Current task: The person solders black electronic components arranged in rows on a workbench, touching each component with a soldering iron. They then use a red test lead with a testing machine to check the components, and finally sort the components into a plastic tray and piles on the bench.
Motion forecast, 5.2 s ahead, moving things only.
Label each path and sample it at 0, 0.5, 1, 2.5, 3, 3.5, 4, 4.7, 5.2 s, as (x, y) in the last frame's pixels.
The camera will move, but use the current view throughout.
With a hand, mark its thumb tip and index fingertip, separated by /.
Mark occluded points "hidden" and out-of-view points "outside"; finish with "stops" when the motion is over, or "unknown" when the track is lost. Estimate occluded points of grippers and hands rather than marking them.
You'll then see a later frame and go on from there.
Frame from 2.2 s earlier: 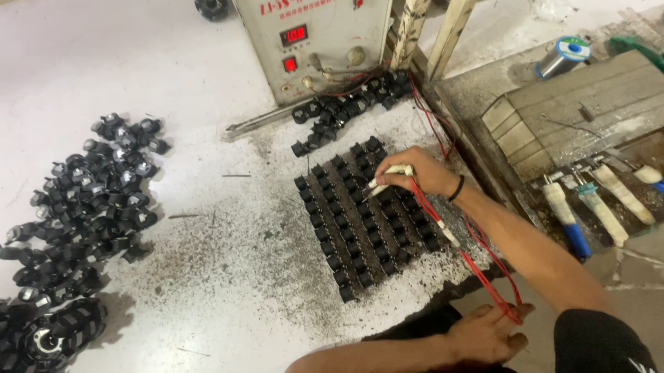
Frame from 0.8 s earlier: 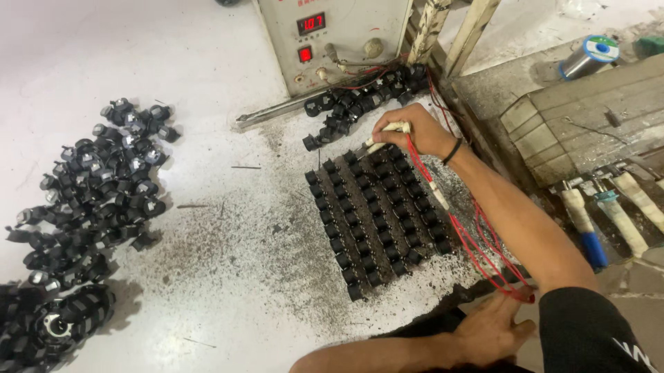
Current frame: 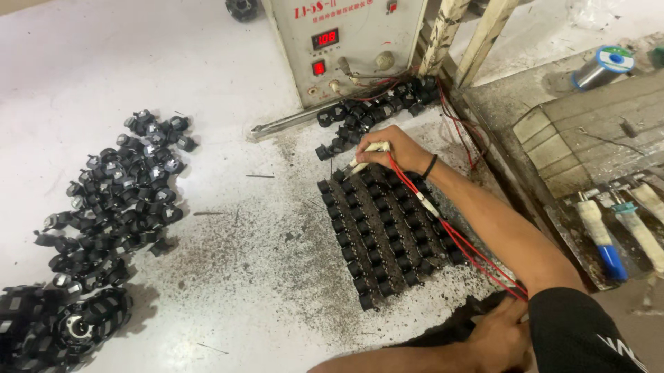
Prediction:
white test probe with red leads: (373, 150) (377, 148) (384, 158) (393, 178) (393, 188) (398, 199) (409, 217) (418, 236) (422, 252)
left hand: (533, 346)/(548, 317) (531, 348)/(548, 316) (531, 360)/(547, 336) (531, 350)/(539, 342) (533, 356)/(541, 348) (532, 354)/(541, 342) (527, 372)/(525, 361) (534, 368)/(545, 357) (535, 363)/(549, 354)
right hand: (360, 160)/(358, 156) (360, 156)/(360, 152) (371, 166)/(370, 161) (380, 187)/(380, 182) (381, 198)/(379, 192) (383, 208)/(381, 202) (394, 226)/(392, 219) (399, 245)/(396, 237) (407, 262)/(404, 255)

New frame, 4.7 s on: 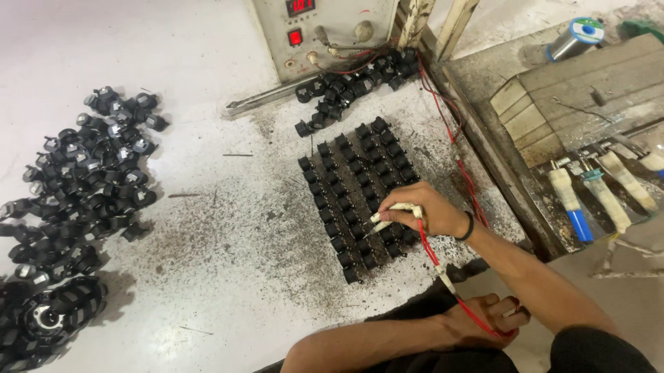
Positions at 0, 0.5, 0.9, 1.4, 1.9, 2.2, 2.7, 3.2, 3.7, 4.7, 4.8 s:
white test probe with red leads: (399, 210) (403, 225) (412, 230) (418, 241) (411, 239) (412, 243) (393, 253) (396, 233) (382, 218) stops
left hand: (508, 330)/(518, 319) (509, 325)/(521, 316) (508, 320)/(512, 315) (516, 321)/(527, 314) (511, 320)/(523, 312) (511, 319)/(523, 307) (509, 323)/(523, 312) (511, 322)/(518, 313) (497, 325)/(503, 318) stops
right hand: (381, 219)/(378, 212) (390, 236)/(386, 229) (396, 241)/(392, 232) (401, 252)/(397, 244) (397, 248)/(393, 241) (398, 254)/(394, 246) (383, 262)/(378, 255) (382, 246)/(380, 237) (370, 231)/(367, 223) (364, 230)/(363, 222) (363, 229)/(362, 223)

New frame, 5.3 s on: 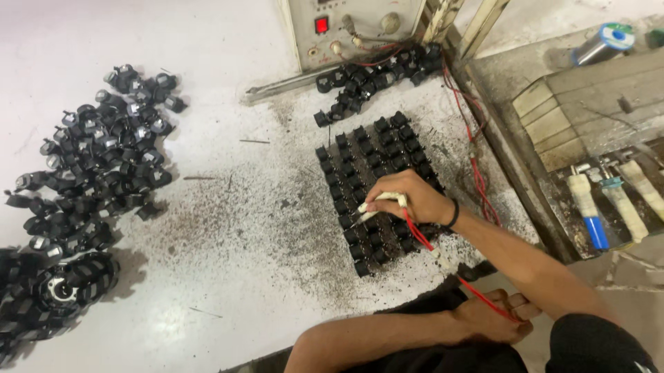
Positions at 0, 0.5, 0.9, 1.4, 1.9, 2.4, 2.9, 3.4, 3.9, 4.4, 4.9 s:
white test probe with red leads: (385, 199) (387, 189) (383, 185) (379, 181) (373, 176) (368, 158) (366, 141) (367, 133) (355, 131) (369, 140) (391, 306)
left hand: (522, 329)/(525, 321) (521, 333)/(521, 323) (522, 332)/(513, 326) (517, 328)/(510, 318) (522, 321)/(517, 309) (522, 319)/(515, 309) (523, 316)/(527, 303) (518, 315)/(521, 299) (528, 311)/(533, 283) (514, 306)/(517, 296) (518, 317)/(522, 307)
right hand: (371, 210)/(370, 203) (373, 201)/(373, 192) (369, 195)/(367, 187) (366, 191)/(364, 184) (359, 184)/(358, 177) (354, 169)/(354, 163) (353, 152)/(354, 146) (351, 144)/(352, 139) (343, 141)/(342, 135) (357, 155)/(342, 135) (377, 318)/(368, 305)

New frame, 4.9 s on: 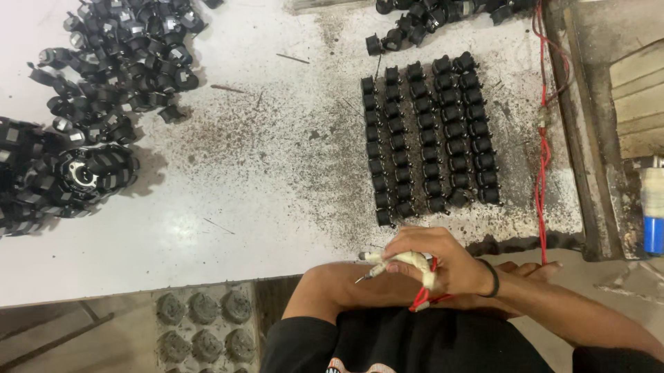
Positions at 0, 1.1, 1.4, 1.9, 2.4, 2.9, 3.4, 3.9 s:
white test probe with red leads: (408, 262) (628, 14) outside hidden hidden hidden hidden hidden
thin piece of wire: hidden (513, 270) (380, 246) (260, 224) (243, 209) (241, 204) stops
clear plastic tray with round cups: hidden hidden hidden hidden (180, 327) (196, 349) (189, 354) hidden
bunch of black coil components: (369, 102) (369, 102) (369, 102) (369, 102) (369, 102) (368, 95) (367, 88) (366, 83)
left hand: (525, 300)/(533, 292) (483, 267)/(498, 265) (347, 213)/(357, 211) (238, 259)/(227, 257) (228, 243)/(238, 238) (244, 253)/(237, 255) (212, 279)/(211, 275) unknown
right hand: (390, 271)/(383, 256) outside outside (286, 170)/(285, 170) (254, 196)/(228, 155) (261, 185)/(227, 146) (261, 181)/(227, 144) (372, 85)/(348, 93)

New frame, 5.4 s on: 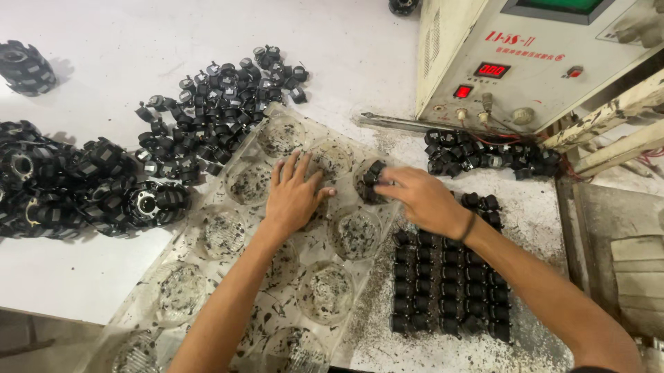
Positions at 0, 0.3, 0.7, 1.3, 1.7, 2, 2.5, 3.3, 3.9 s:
clear plastic tray with round cups: (265, 259) (275, 257) (284, 251) stops
bunch of black coil components: (402, 255) (400, 264) (357, 231) (364, 224) stops
bunch of black coil components: (399, 307) (399, 307) (399, 307) (342, 292) (350, 281) stops
bunch of black coil components: hidden (426, 208) (426, 208) (426, 208) (427, 216) (424, 206) (330, 147) stops
bunch of black coil components: hidden hidden hidden hidden (420, 304) (420, 304) (420, 304) (413, 305) (291, 251)
left hand: (333, 191)/(319, 173) (337, 178)/(324, 165) (335, 170)/(324, 158) (334, 173)/(325, 160) (334, 177)/(325, 164) (337, 176)/(324, 158) (325, 172)/(316, 142) (406, 336)/(414, 296) (299, 253)/(293, 243)
right hand: (397, 206)/(374, 197) (409, 276)/(392, 267) (375, 239)/(351, 231) (343, 311)/(340, 296) (436, 226)/(413, 225) (423, 215)/(406, 210) (379, 179)/(356, 185) (372, 196)/(350, 199) (373, 170)/(351, 170)

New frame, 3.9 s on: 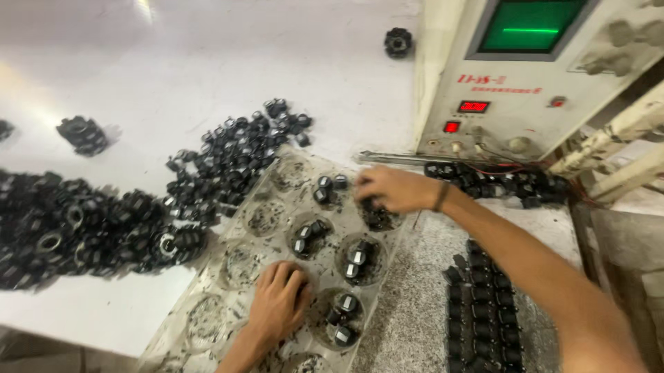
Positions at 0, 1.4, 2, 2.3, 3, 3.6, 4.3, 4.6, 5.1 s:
bunch of black coil components: (365, 195) (284, 174) stops
bunch of black coil components: hidden (408, 341) (254, 252) (266, 244) (253, 253) stops
bunch of black coil components: hidden hidden (471, 256) (366, 320) outside stops
bunch of black coil components: hidden hidden hidden (477, 284) (482, 293) (267, 336) stops
bunch of black coil components: hidden hidden hidden hidden hidden (481, 324) (237, 292) (232, 293) (225, 306)
bunch of black coil components: hidden hidden hidden hidden hidden (497, 240) (363, 303) outside outside
bunch of black coil components: hidden hidden hidden hidden hidden hidden hidden (477, 302) (530, 278)
left hand: (308, 288)/(302, 278) (411, 348)/(426, 314) (281, 255)/(260, 246) (295, 248)/(272, 239) (450, 338)/(454, 305) (472, 356)/(490, 329) (247, 288)/(236, 284) (243, 288)/(232, 280) (417, 303)/(415, 279)
right hand: (380, 203)/(358, 205) (293, 212)/(261, 212) (483, 264)/(460, 258) (387, 323)/(366, 333) (502, 306)/(473, 294) (330, 304)/(290, 325) (394, 302)/(366, 302) outside (549, 288)/(512, 275)

